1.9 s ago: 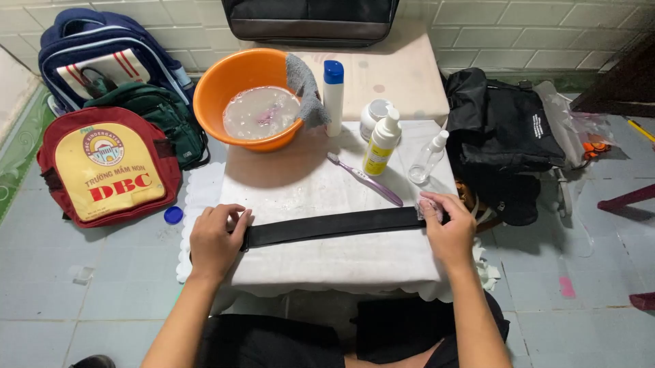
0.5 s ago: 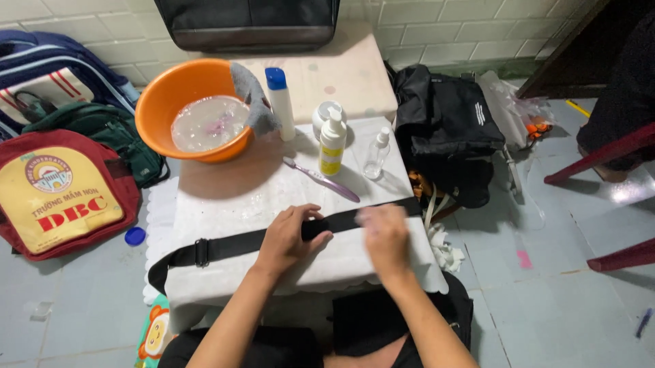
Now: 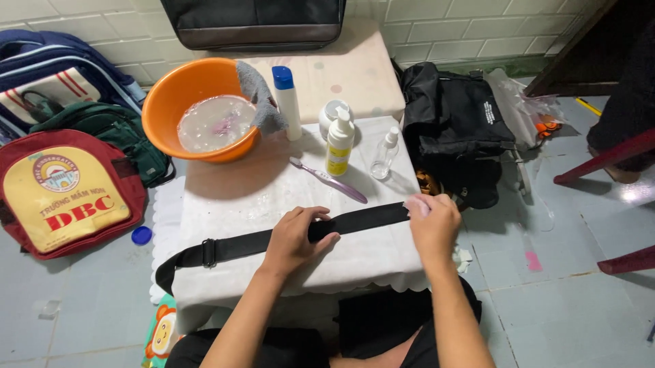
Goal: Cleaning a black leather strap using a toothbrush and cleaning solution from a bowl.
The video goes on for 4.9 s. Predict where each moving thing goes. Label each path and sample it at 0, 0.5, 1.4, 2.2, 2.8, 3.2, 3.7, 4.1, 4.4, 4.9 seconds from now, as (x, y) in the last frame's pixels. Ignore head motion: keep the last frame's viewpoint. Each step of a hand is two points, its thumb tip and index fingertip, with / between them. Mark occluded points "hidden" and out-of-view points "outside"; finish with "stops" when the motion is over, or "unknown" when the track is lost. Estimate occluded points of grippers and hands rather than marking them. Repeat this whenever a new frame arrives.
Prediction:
black strap with buckles: (336, 224) (330, 229) (330, 228) (337, 227) (336, 228) (331, 228) (324, 228) (315, 232) (295, 228) (294, 232)
small pink cloth: (416, 205) (377, 217) (365, 217) (398, 214) (421, 212) (461, 246) (446, 232) (448, 219) (452, 231) (388, 207)
left hand: (335, 233)/(326, 213) (330, 237)/(322, 214) (331, 236)/(323, 210) (336, 237)/(327, 211) (336, 237)/(328, 211) (322, 242)/(312, 207) (220, 248)/(202, 241) (186, 240)/(185, 263) (160, 227)/(157, 258) (172, 219)/(185, 250)
right hand: (409, 203)/(414, 201) (367, 214)/(371, 215) (369, 223)/(360, 217) (398, 215)/(394, 219) (420, 213)/(420, 213) (469, 246)/(462, 235) (450, 235)/(441, 226) (455, 220)/(444, 206) (459, 229)/(452, 220) (382, 209)/(384, 205)

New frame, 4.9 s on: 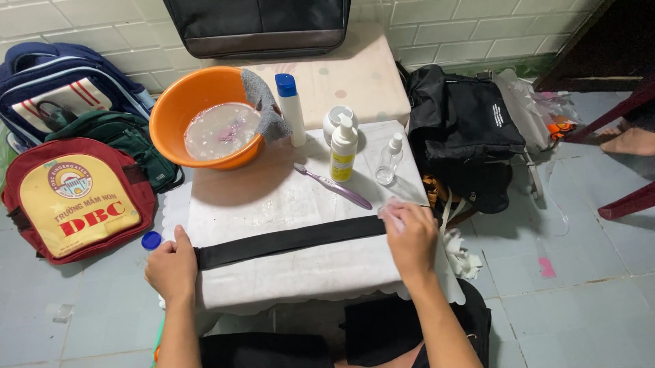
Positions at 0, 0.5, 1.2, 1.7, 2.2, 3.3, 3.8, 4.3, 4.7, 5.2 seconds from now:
black strap with buckles: (299, 238) (306, 237) (306, 239) (310, 234) (309, 232) (303, 236) (316, 232) (282, 240) (302, 238) (316, 234)
small pink cloth: (392, 213) (372, 223) (344, 233) (242, 241) (193, 244) (404, 219) (206, 249) (286, 232) (410, 219) (236, 246)
right hand: (385, 215)/(388, 211) (368, 226)/(365, 230) (343, 235)/(346, 240) (243, 248)/(238, 247) (192, 248)/(192, 250) (400, 221)/(397, 221) (212, 250)/(215, 254) (298, 234)/(293, 240) (411, 218)/(409, 226) (236, 248)/(235, 249)

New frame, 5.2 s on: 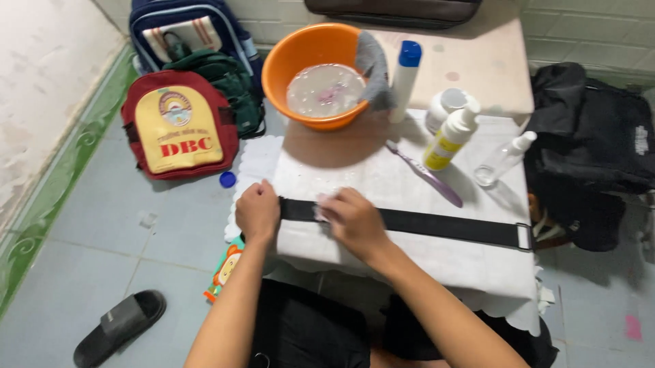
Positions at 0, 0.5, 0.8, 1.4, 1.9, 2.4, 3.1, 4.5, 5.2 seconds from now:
black strap with buckles: (394, 221) (370, 220) (386, 221) (391, 224) (385, 222) (361, 218) (364, 217) (385, 220) (394, 222)
small pink cloth: (323, 209) (387, 215) (511, 233) (296, 208) (464, 231) (377, 219) (383, 219) (511, 243) (296, 211)
right hand: (322, 211)/(322, 212) (402, 223)/(387, 221) (521, 239)/(512, 230) (304, 212)/(298, 215) (471, 240)/(458, 235) (376, 223)/(374, 223) (392, 228)/(379, 221) (516, 250)/(515, 242) (296, 216)/(295, 214)

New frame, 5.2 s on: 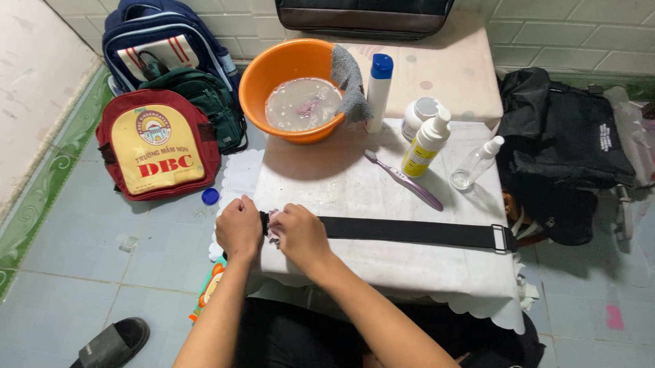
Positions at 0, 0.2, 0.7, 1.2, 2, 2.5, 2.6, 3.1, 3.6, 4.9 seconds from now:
black strap with buckles: (374, 229) (334, 227) (365, 228) (368, 229) (392, 230) (398, 233) (372, 230) (337, 227) (394, 232) (369, 232)
small pink cloth: (275, 226) (344, 227) (408, 230) (294, 225) (339, 220) (342, 222) (404, 227) (347, 222) (336, 227) (469, 237)
right hand: (276, 231)/(274, 229) (351, 237)/(340, 231) (403, 230)/(400, 231) (300, 237)/(293, 230) (338, 222)/(334, 222) (349, 229)/(337, 226) (407, 230)/(398, 227) (349, 226)/(342, 222) (348, 234)/(330, 230) (470, 238)/(467, 238)

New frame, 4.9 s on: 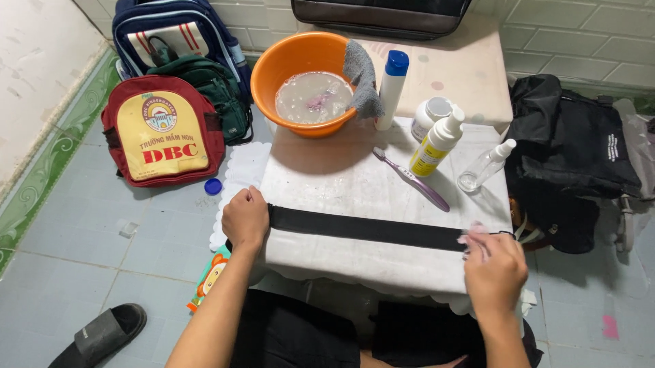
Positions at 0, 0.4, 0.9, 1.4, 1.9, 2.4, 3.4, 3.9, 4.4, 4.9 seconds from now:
black strap with buckles: (374, 230) (375, 229) (368, 228) (343, 225) (342, 224) (366, 226) (368, 227) (368, 226) (343, 223) (388, 229)
small pink cloth: (474, 239) (306, 220) (394, 232) (358, 228) (359, 231) (470, 239) (452, 234) (402, 228) (356, 223) (325, 221)
right hand: (474, 240)/(471, 240) (307, 225)/(300, 226) (397, 240)/(388, 235) (359, 231)/(349, 230) (363, 241)/(351, 233) (466, 236)/(466, 233) (443, 242)/(443, 231) (396, 238)/(394, 229) (352, 234)/(350, 229) (323, 230)/(322, 227)

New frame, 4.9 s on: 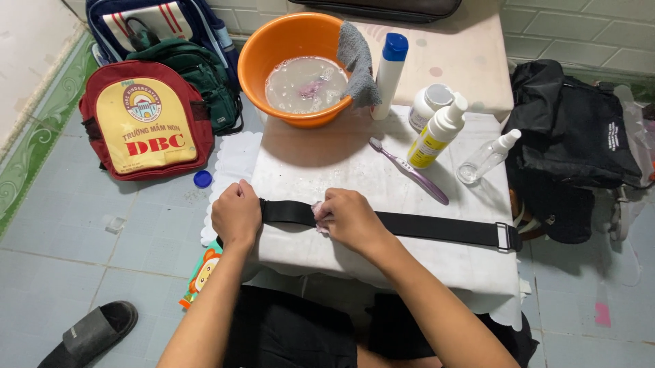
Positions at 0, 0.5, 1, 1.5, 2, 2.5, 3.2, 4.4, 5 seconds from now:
black strap with buckles: (387, 223) (373, 222) (388, 225) (367, 222) (365, 223) (371, 225) (365, 225) (388, 231) (372, 228)
small pink cloth: (321, 216) (295, 213) (317, 217) (412, 231) (491, 246) (268, 215) (496, 241) (341, 223) (395, 231)
left hand: (239, 185)/(247, 209) (241, 183)/(247, 207) (240, 185)/(246, 208) (242, 184)/(245, 208) (240, 186)/(245, 212) (241, 186)/(244, 209) (245, 188)/(247, 210) (249, 191)/(251, 207) (271, 188)/(272, 208)
right hand: (319, 225)/(319, 222) (295, 223)/(296, 219) (317, 227)/(318, 223) (408, 239)/(408, 235) (486, 251)/(487, 243) (270, 212)/(269, 213) (492, 243)/(488, 241) (344, 236)/(342, 229) (398, 242)/(391, 232)

